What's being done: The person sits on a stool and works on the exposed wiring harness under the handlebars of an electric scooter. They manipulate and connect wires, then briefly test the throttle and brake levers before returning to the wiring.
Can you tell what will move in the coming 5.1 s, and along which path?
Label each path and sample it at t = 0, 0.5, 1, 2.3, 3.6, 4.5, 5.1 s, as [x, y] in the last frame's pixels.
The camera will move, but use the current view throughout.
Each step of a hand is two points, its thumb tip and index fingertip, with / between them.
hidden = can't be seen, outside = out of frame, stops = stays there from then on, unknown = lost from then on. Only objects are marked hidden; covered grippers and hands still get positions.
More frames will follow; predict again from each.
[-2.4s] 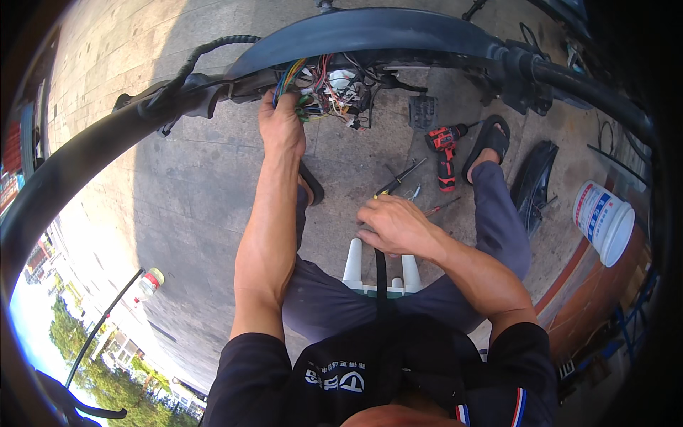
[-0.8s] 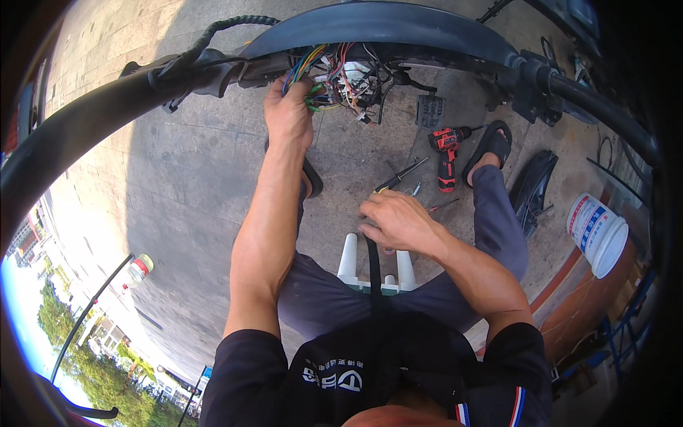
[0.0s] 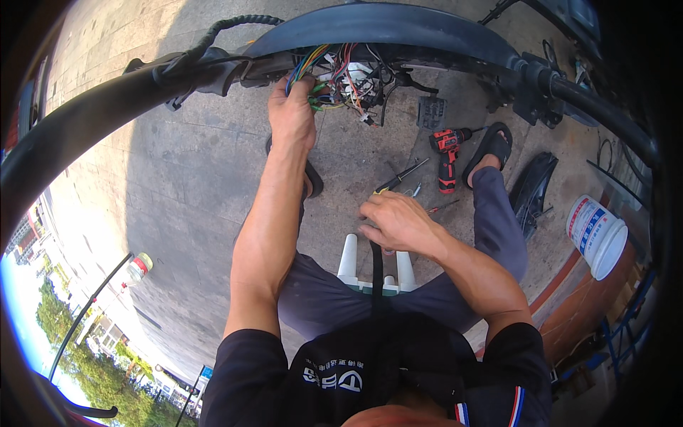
right hand: [364, 230]/[370, 218] [365, 230]/[368, 216] [364, 230]/[369, 217] [337, 76]/[356, 58] [344, 71]/[349, 67] stops

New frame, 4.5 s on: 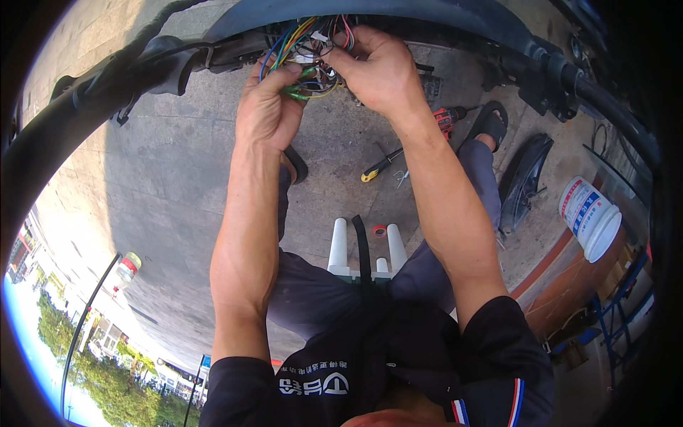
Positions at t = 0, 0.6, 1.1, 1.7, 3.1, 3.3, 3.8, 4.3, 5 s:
multicolored wiring harness: [308, 61] [310, 61] [313, 61] [317, 62] [321, 66] stops
right hand: [327, 54]/[333, 49] [330, 51]/[332, 48] [336, 54]/[335, 51] [344, 48]/[340, 53] [360, 67]/[345, 70] [355, 66]/[342, 68] [350, 75]/[343, 71] [346, 73]/[345, 71] [341, 76]/[337, 77]

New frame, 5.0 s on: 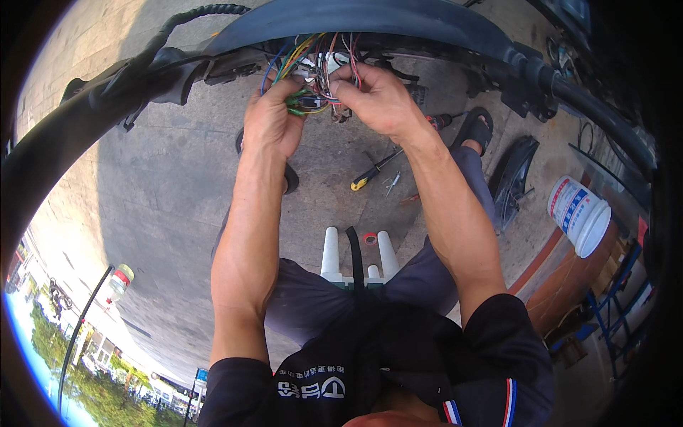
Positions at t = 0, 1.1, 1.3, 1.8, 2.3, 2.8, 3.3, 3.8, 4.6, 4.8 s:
multicolored wiring harness: [315, 77] [309, 72] [304, 75] [309, 78] [298, 74] [298, 75] [308, 76] [322, 82] [317, 81] [323, 79]
right hand: [331, 88]/[327, 88] [318, 97]/[312, 79] [315, 93]/[311, 77] [346, 51]/[361, 26] [316, 58]/[316, 23] [319, 56]/[319, 37] [332, 54]/[336, 45] [358, 63]/[362, 35] [343, 72]/[342, 58] [356, 82]/[358, 70]

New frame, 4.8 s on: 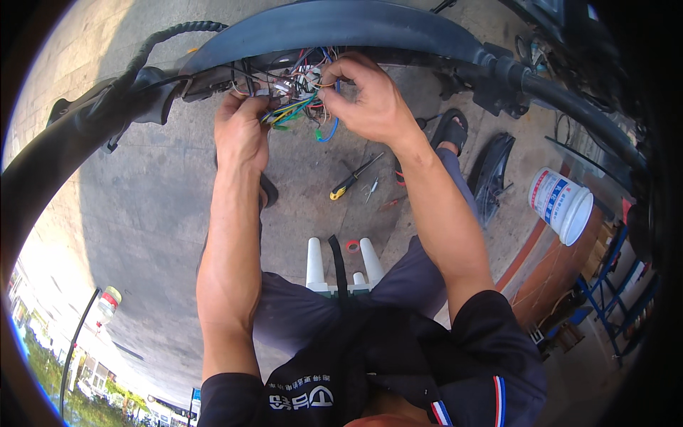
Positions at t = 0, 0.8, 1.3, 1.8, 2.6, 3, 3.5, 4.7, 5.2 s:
multicolored wiring harness: [297, 92] [290, 91] [267, 81] [284, 82] [271, 77] [279, 88] stops
left hand: [264, 99]/[258, 85] [257, 94]/[257, 85] [252, 87]/[252, 76] [249, 90]/[250, 79] [239, 88]/[247, 80] [217, 83]/[232, 78] [219, 82]/[230, 74] [228, 83]/[238, 78] [231, 84]/[241, 81]
right hand: [329, 93]/[330, 81] [312, 107]/[311, 81] [268, 99]/[268, 73] [320, 70]/[342, 37] [280, 87]/[298, 44] [377, 75]/[374, 76] [337, 57]/[322, 55] [328, 51]/[323, 56] [332, 52]/[323, 48]

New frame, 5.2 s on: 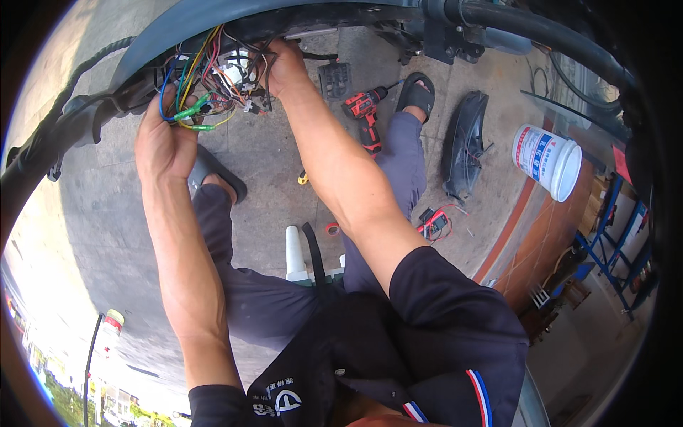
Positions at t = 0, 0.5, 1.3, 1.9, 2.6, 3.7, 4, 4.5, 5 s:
multicolored wiring harness: [218, 79] [227, 74] [243, 81] [250, 82] [246, 84] [249, 84] [249, 82] [245, 85] [232, 79]
left hand: [164, 90]/[174, 84] [214, 58]/[175, 50] [216, 34]/[184, 21] [210, 36]/[187, 23] [209, 36]/[190, 26] [209, 23]/[195, 14] [210, 21]/[195, 11] [215, 23]/[204, 17] [199, 44]/[181, 42]
right hand: [266, 35]/[257, 34] [261, 37]/[253, 34] [259, 40]/[258, 35] [267, 45]/[260, 35] [268, 42]/[260, 36] [270, 37]/[252, 34] [274, 37]/[268, 31] [271, 40]/[264, 30] [281, 71]/[281, 63]

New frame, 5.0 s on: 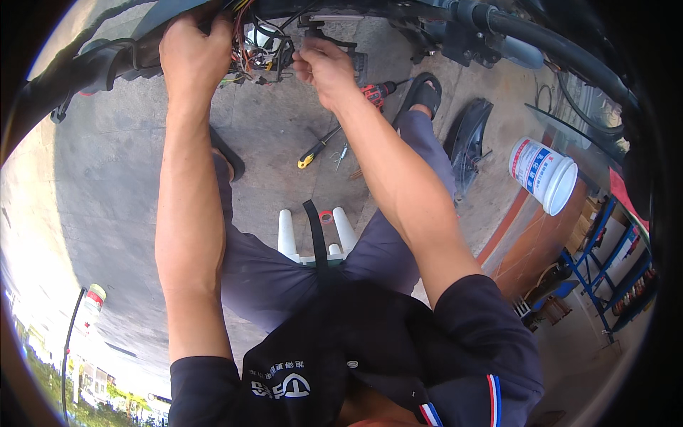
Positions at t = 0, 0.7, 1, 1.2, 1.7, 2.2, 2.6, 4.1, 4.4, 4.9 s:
multicolored wiring harness: [254, 49] [241, 44] [249, 43] [238, 39] [235, 42] [242, 47] [244, 41] [248, 50] [252, 51] [254, 52]
left hand: [229, 10]/[209, 7] [207, 69]/[185, 55] [244, 67]/[216, 45] [295, 79]/[262, 35] [313, 75]/[267, 36] [192, 57]/[199, 53] [239, 62]/[236, 55] [199, 63]/[209, 52] [207, 65]/[210, 57] [217, 56]/[215, 56]
right hand: [300, 51]/[300, 44] [321, 172]/[315, 154] [331, 182]/[325, 165] [334, 183]/[326, 165] [329, 178]/[318, 159] [327, 179]/[319, 163] [323, 182]/[315, 164] [320, 175]/[314, 158] [320, 176]/[313, 159] [313, 174]/[306, 155]

